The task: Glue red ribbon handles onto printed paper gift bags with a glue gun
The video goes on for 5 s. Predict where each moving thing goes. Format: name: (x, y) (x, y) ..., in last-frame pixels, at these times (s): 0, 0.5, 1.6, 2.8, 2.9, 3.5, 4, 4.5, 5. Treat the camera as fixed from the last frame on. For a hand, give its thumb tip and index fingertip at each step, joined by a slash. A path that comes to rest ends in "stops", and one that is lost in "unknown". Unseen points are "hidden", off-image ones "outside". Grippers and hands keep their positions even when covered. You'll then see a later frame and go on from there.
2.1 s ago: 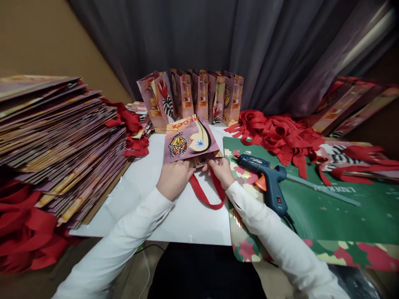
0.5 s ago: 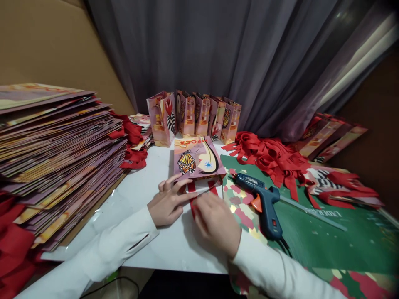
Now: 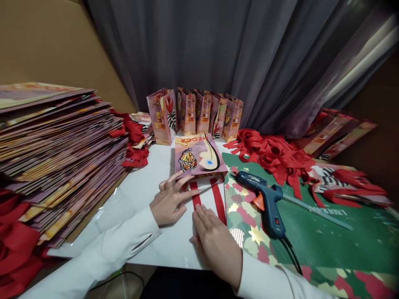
blue hot glue gun: (266, 194) (266, 193) (261, 193) (216, 181) (216, 181) (218, 182) (225, 182) (231, 180) (227, 180)
red ribbon handle: (218, 209) (215, 235) stops
left hand: (181, 204)/(201, 190) (180, 206)/(202, 191) (180, 208)/(201, 193) (179, 205)/(199, 195) (179, 205)/(198, 195) (180, 206)/(199, 195) (181, 206)/(201, 193) (181, 209)/(200, 195) (185, 211)/(201, 195)
right hand: (191, 237)/(191, 212) (262, 206)/(271, 209) (256, 218)/(257, 217) (223, 196)/(217, 188) (224, 196)/(219, 189) (227, 197)/(221, 187) (235, 196)/(229, 187) (241, 192)/(241, 189) (246, 186)/(242, 190)

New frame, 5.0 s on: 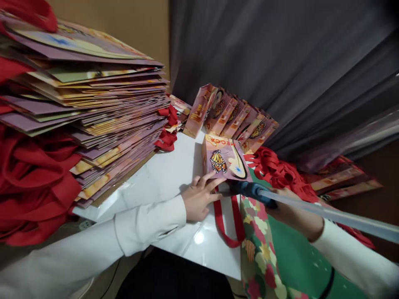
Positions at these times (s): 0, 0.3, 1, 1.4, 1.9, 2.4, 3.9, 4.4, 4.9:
blue hot glue gun: (252, 191) (246, 191) (271, 196) (243, 186) (239, 184) (247, 186) hidden (247, 185) (286, 189)
left hand: (205, 208)/(223, 197) (203, 208)/(222, 197) (201, 204)/(223, 195) (199, 202)/(221, 195) (198, 201)/(220, 195) (199, 201)/(221, 194) (205, 203)/(222, 195) stops
right hand: (271, 203)/(267, 205) (271, 205)/(265, 206) (273, 211)/(269, 203) (250, 200)/(248, 195) (249, 198)/(244, 191) (255, 200)/(252, 194) unknown

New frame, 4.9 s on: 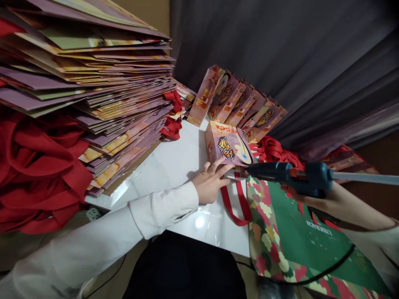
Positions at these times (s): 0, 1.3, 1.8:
blue hot glue gun: (296, 176) (304, 200) (290, 201)
left hand: (214, 190)/(228, 184) (221, 178)/(227, 177) (223, 175)/(220, 175)
right hand: (293, 195)/(288, 180) (296, 207)/(296, 206) (284, 205)/(292, 217)

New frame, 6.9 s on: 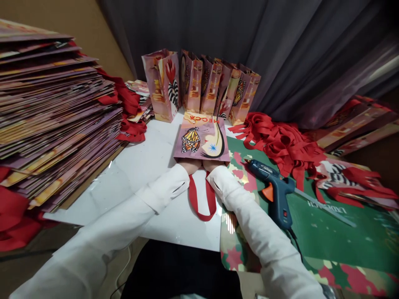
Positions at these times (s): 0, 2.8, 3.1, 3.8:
red ribbon handle: hidden (204, 201) (200, 211) (205, 227)

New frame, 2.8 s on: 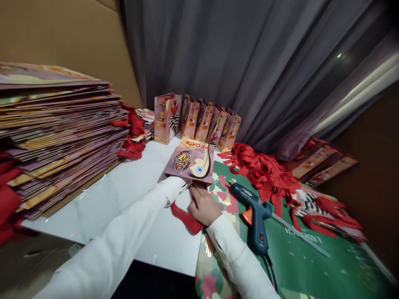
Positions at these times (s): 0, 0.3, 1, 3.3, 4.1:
red ribbon handle: (188, 222) (182, 232) (185, 252) (190, 254) (187, 256)
right hand: (192, 202)/(188, 185) (194, 199)/(189, 186) (191, 198)/(192, 193) (205, 197)/(199, 186) (200, 197)/(198, 190)

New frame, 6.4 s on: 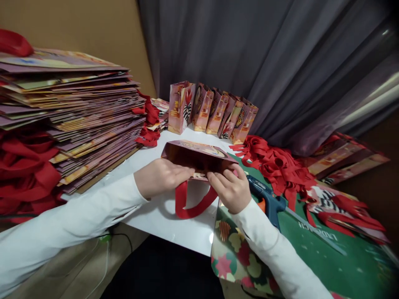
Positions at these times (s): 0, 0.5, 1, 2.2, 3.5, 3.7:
red ribbon handle: (189, 213) (189, 204) (187, 196) stops
left hand: (184, 172)/(194, 173) (172, 165)/(188, 165) unknown
right hand: (213, 174)/(209, 175) (220, 170)/(216, 171) (227, 190)/(215, 180) (254, 286)/(241, 270) outside outside

